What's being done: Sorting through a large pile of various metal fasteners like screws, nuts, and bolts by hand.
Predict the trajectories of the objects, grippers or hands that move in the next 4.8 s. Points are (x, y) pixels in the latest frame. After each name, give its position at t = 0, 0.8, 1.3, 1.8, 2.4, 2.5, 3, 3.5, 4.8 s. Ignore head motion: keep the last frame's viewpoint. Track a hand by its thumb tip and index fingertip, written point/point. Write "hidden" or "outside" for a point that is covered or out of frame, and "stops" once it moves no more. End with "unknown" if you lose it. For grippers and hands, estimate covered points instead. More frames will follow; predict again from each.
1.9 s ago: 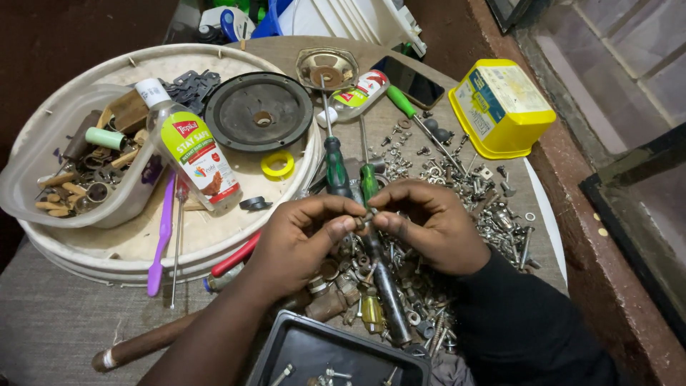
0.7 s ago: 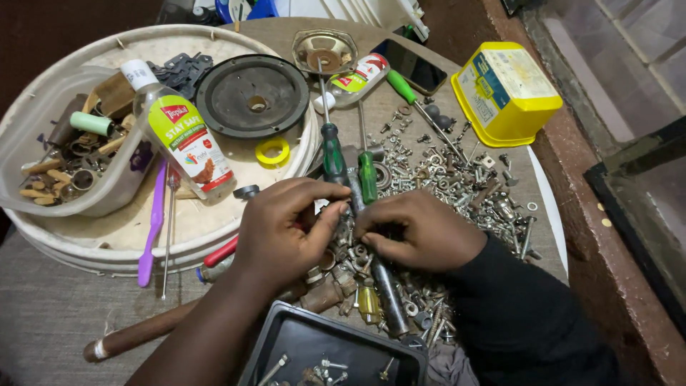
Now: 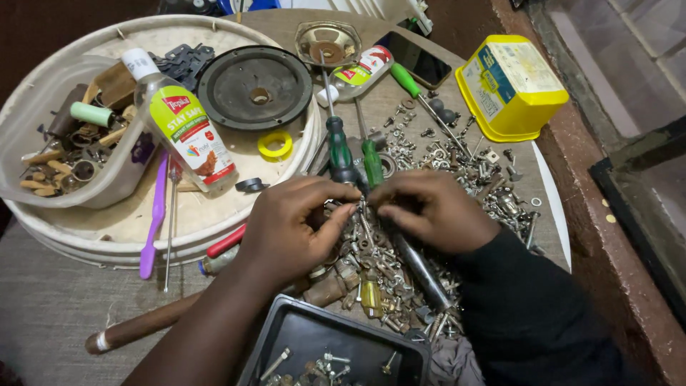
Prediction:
left hand: (352, 205)/(363, 196) (352, 207)/(364, 197) (350, 206)/(362, 198) (348, 207)/(363, 198) (349, 216)/(359, 207) (351, 218)/(357, 208) (349, 220)/(353, 212) (364, 224)/(370, 205) (354, 205)/(361, 188)
right hand: (380, 210)/(369, 205) (407, 189)/(400, 183) (402, 206)/(398, 197) (409, 203)/(397, 193) (379, 224)/(374, 217) (379, 225)/(378, 218) (373, 219)/(373, 212) (382, 206)/(374, 198) (393, 195)/(383, 183)

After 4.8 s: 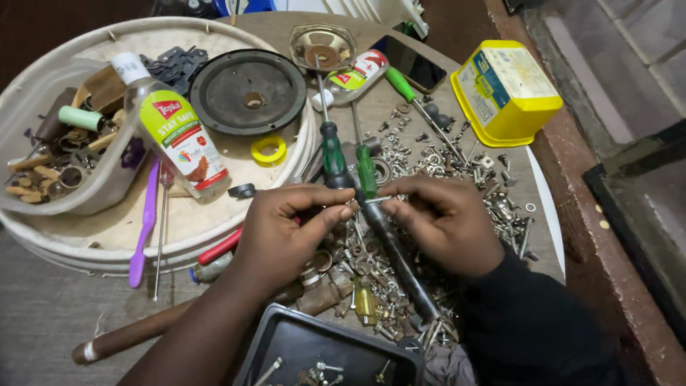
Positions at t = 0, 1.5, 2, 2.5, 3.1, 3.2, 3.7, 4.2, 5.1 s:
small metal nut: (353, 204) (356, 215) (356, 218) (349, 216) (358, 212) (357, 214) (358, 212) (359, 213) hidden
long thin silver screw: (378, 199) (364, 212) (363, 216) (363, 217) (370, 212) (370, 213) (373, 212) (371, 215) (366, 207)
left hand: (346, 211)/(353, 194) (357, 219)/(360, 203) (357, 219)/(359, 206) (361, 224)/(349, 208) (355, 221)/(354, 207) (356, 222)/(354, 200) (356, 217)/(355, 200) (356, 217)/(359, 201) (343, 225)/(375, 204)
right hand: (385, 202)/(376, 189) (376, 205)/(368, 217) (372, 208)/(362, 227) (378, 207)/(370, 199) (379, 209)/(374, 200) (378, 211)/(373, 202) (373, 216)/(371, 205) (370, 217)/(370, 205) (372, 221)/(360, 227)

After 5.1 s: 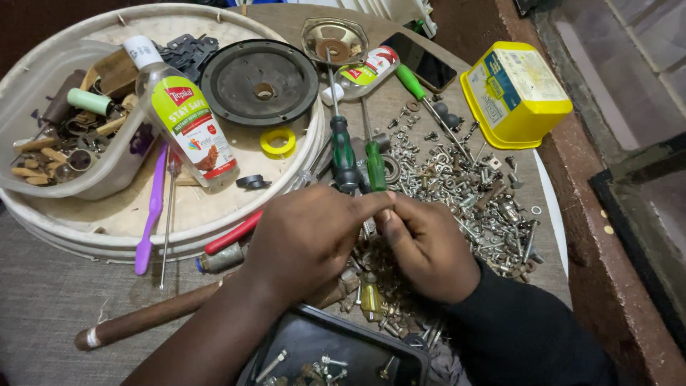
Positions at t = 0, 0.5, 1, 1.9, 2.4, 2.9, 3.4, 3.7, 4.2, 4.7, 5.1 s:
long thin silver screw: (379, 202) (376, 198) (377, 211) (378, 208) (378, 212) (420, 185) (456, 162) (483, 144) hidden hidden hidden
left hand: (356, 220)/(390, 199) (368, 213)/(373, 191) (370, 214)/(370, 205) (371, 212)/(380, 200) (371, 213)/(383, 202) (372, 213)/(383, 201) (368, 216)/(380, 207) (370, 223)/(379, 213) (374, 233)/(378, 226) stops
right hand: (385, 216)/(371, 222) (385, 206)/(378, 206) (379, 216)/(375, 214) (383, 210)/(373, 213) (384, 212)/(375, 221) (385, 211)/(378, 225) (463, 160)/(453, 166) (481, 151)/(478, 143) (429, 203)/(433, 200) (398, 218)/(405, 209) (413, 206)/(421, 197)

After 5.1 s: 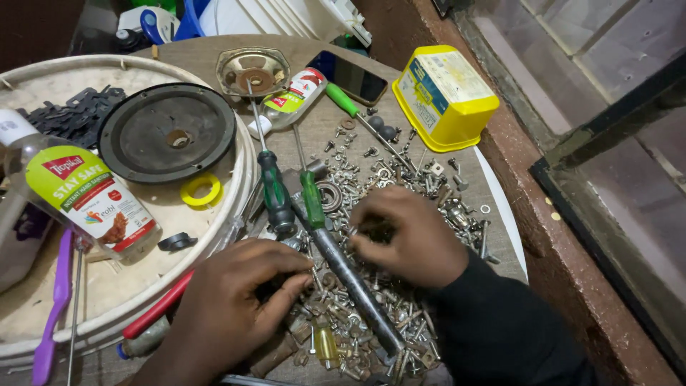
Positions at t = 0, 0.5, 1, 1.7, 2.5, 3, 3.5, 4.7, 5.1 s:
short silver bolt: hidden hidden hidden (343, 183) (323, 216) (304, 248) stops
left hand: (310, 280)/(311, 269) (310, 283)/(312, 270) (309, 282)/(310, 271) (307, 281)/(309, 271) (292, 262)/(299, 247) (295, 265)/(299, 244) (295, 262)/(299, 245) (292, 261)/(297, 244) (290, 259)/(294, 243)
right hand: (352, 236)/(358, 226) (400, 160)/(402, 157) (343, 179)/(323, 169) (347, 184)/(350, 183) (337, 253)/(323, 251) (310, 250)/(310, 243) (309, 254)/(298, 236) (313, 259)/(316, 241) (308, 256)/(313, 239)

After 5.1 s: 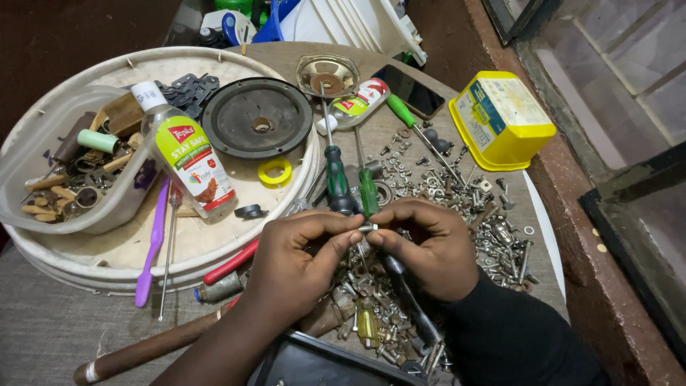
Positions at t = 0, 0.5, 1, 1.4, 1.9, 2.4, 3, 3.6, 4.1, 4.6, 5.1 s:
small metal nut: (362, 228) (365, 229) (363, 233) (370, 238) (360, 237) (356, 246) hidden hidden hidden hidden hidden
short silver bolt: (370, 227) (372, 228) (371, 234) (375, 235) (373, 233) (377, 246) hidden hidden hidden hidden hidden
left hand: (359, 235)/(364, 222) (359, 235)/(363, 223) (357, 236)/(362, 225) (363, 245)/(367, 235) (351, 239)/(353, 241) (348, 245)/(350, 247) (363, 270)/(365, 265) (370, 278)/(371, 277) (371, 281)/(373, 278) stops
right hand: (372, 236)/(377, 223) (376, 240)/(376, 215) (367, 244)/(370, 232) (378, 244)/(367, 235) (380, 239)/(368, 232) (374, 257)/(368, 242) (515, 185)/(507, 173) (498, 227)/(495, 201) (421, 341)/(434, 291) (409, 361)/(401, 312) (453, 324)/(456, 303)

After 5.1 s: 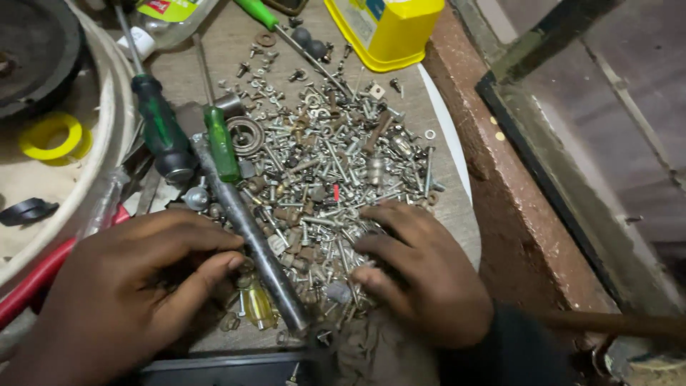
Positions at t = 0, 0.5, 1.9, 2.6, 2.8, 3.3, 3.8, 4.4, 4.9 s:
left hand: (236, 266)/(242, 252) (262, 305)/(280, 250) (283, 300)/(294, 237) stops
right hand: (355, 275)/(357, 247) (339, 224)/(323, 168) (348, 113)/(334, 98) (335, 117)/(309, 102) (327, 153)/(281, 128) (340, 172)/(328, 142) (340, 149)/(337, 116) (321, 150)/(310, 136) (323, 150)/(324, 139)

